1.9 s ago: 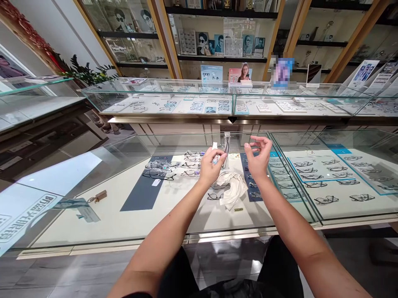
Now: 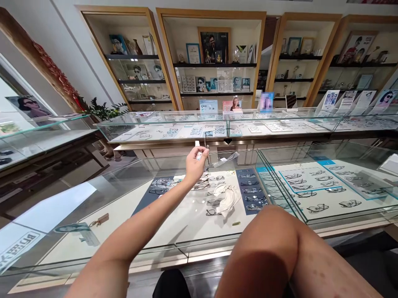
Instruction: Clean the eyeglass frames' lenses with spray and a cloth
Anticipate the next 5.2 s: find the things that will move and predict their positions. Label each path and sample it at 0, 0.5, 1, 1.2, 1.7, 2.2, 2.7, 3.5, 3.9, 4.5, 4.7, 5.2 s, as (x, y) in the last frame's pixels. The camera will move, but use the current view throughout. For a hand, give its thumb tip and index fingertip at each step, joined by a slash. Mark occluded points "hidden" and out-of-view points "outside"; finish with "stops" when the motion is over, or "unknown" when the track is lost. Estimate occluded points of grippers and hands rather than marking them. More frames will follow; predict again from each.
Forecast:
small white spray bottle: (198, 151) (183, 129) (206, 159) (207, 160) (204, 163) (206, 164) (204, 161) (203, 167) (206, 168) (175, 167) (176, 167) (178, 166)
black thin-rimmed eyeglasses with tag: (217, 155) (203, 137) (217, 166) (219, 166) (225, 161) (227, 161) (222, 164) (219, 166) (222, 162) (223, 162) (224, 161) (229, 158)
left hand: (208, 150)/(206, 153) (196, 128)/(194, 132) (216, 159)/(215, 163) (217, 162)/(216, 165) (207, 160)/(204, 157) (213, 165)/(208, 160) (212, 165)/(211, 163) (209, 163)/(210, 171) (212, 165)/(211, 171) (179, 169)/(176, 168) (180, 170)/(175, 166) (218, 182)/(214, 182)

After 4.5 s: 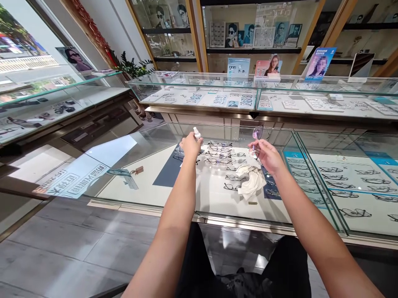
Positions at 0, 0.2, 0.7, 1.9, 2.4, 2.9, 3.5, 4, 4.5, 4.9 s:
cream cleaning cloth: (251, 181) (251, 181) (251, 181) (250, 156) (244, 154) (243, 156) (250, 160) (254, 162) (260, 138) (258, 122)
black thin-rimmed eyeglasses with tag: (256, 141) (257, 140) (264, 137) (263, 137) (260, 139) (259, 141) (262, 140) (258, 141) (260, 117) (258, 104)
left hand: (201, 139)/(198, 137) (203, 140)/(198, 135) (243, 161)/(238, 160) (245, 140)/(239, 143) (238, 136)/(235, 139) (246, 148)/(239, 140) (252, 151)/(249, 146) (261, 158)/(255, 155) (265, 124)/(259, 130) (262, 111)/(257, 122)
right hand: (258, 142)/(254, 146) (258, 142)/(255, 145) (266, 138)/(262, 141) (263, 139)/(258, 142) (261, 141)/(256, 146) (260, 142)/(254, 145) (265, 140)/(259, 143) (260, 143)/(255, 146) (261, 119)/(250, 121) (259, 101)/(254, 106)

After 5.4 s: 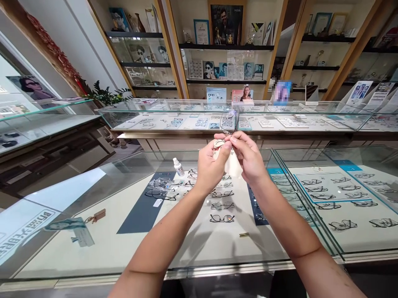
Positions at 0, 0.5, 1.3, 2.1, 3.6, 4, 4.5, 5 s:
cream cleaning cloth: (230, 160) (230, 158) (219, 151) (218, 154) (220, 140) (194, 142) (209, 142) (193, 146)
black thin-rimmed eyeglasses with tag: (228, 131) (231, 130) (222, 133) (220, 142) (235, 138) (236, 135) (223, 147) (242, 145)
left hand: (234, 141)/(231, 147) (236, 143)/(234, 144) (224, 137)/(218, 142) (218, 131)/(216, 144) (203, 120)/(213, 124) (189, 117)/(187, 126) (188, 119)/(224, 128) (222, 146)/(204, 126)
right hand: (229, 137)/(231, 143) (231, 136)/(232, 141) (227, 143)/(229, 148) (222, 152)/(221, 153) (236, 136)/(236, 144) (240, 134)/(239, 143) (219, 157)/(217, 161) (245, 144)/(251, 154)

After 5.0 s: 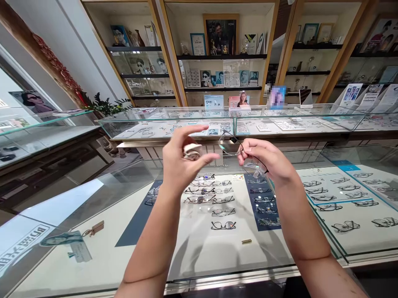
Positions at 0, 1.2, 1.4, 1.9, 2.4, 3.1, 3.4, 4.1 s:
cream cleaning cloth: (192, 152) (181, 155) (175, 156) (161, 161) (166, 160) (176, 157) (180, 155) (184, 155)
black thin-rimmed eyeglasses with tag: (239, 150) (224, 146) (221, 144) (216, 146) (217, 145) (220, 142) (224, 139) (224, 135)
left hand: (219, 152)/(202, 133) (214, 153)/(191, 131) (210, 153)/(185, 130) (206, 153)/(178, 130) (210, 151)/(181, 131) (215, 147)/(187, 134) (217, 146)/(192, 131) (213, 144)/(193, 126)

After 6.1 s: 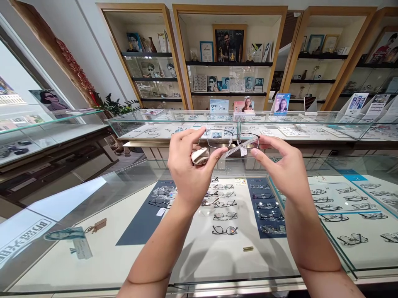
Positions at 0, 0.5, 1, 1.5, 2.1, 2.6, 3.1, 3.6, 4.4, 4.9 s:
cream cleaning cloth: (200, 156) (202, 152) (199, 154) (201, 155) (199, 154) (196, 154) (213, 166) (225, 195) (151, 199) (160, 199)
black thin-rimmed eyeglasses with tag: (233, 139) (236, 136) (232, 136) (237, 139) (237, 139) (236, 140) (241, 137) (250, 140) (204, 211) (203, 213)
left hand: (225, 146)/(206, 130) (226, 144)/(206, 128) (224, 145)/(201, 128) (227, 147)/(205, 130) (229, 146)/(205, 129) (229, 147)/(203, 132) (225, 143)/(212, 138) (236, 145)/(238, 154) (183, 180)/(181, 182) (196, 193)/(193, 194)
right hand: (252, 150)/(254, 139) (256, 148)/(265, 129) (265, 142)/(263, 131) (270, 135)/(264, 135) (267, 135)/(263, 133) (266, 135)/(261, 134) (258, 141)/(253, 136) (246, 151)/(246, 148) (206, 206)/(204, 207) (206, 216)/(206, 217)

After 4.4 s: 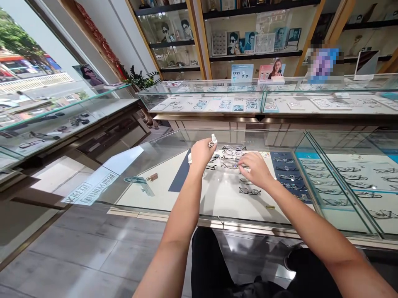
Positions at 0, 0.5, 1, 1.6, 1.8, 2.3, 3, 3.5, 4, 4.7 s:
cream cleaning cloth: (192, 157) (198, 158) (205, 162) (223, 148) (220, 145) (254, 112) (262, 116) (263, 115) (267, 114) (257, 116)
brown-rimmed eyeglasses with tag: (230, 157) (230, 157) (238, 159) (237, 145) (237, 139) (320, 79) (333, 78) (329, 81) (328, 85) (324, 97)
left hand: (215, 144)/(213, 146) (227, 156)/(224, 157) (233, 164)/(233, 166) (230, 147)/(230, 149) (230, 143)/(228, 145) (274, 95)/(266, 106) (284, 101)/(276, 112) (286, 103)/(279, 114) (296, 103)/(280, 114) (285, 121)/(269, 125)
right hand: (239, 166)/(238, 167) (236, 175)/(236, 176) (256, 146)/(260, 156) (265, 144)/(268, 147) (267, 142)/(269, 146) (300, 113)/(299, 117) (303, 111)/(301, 116) (298, 112)/(300, 120) (290, 107)/(288, 112) (284, 117)/(287, 124)

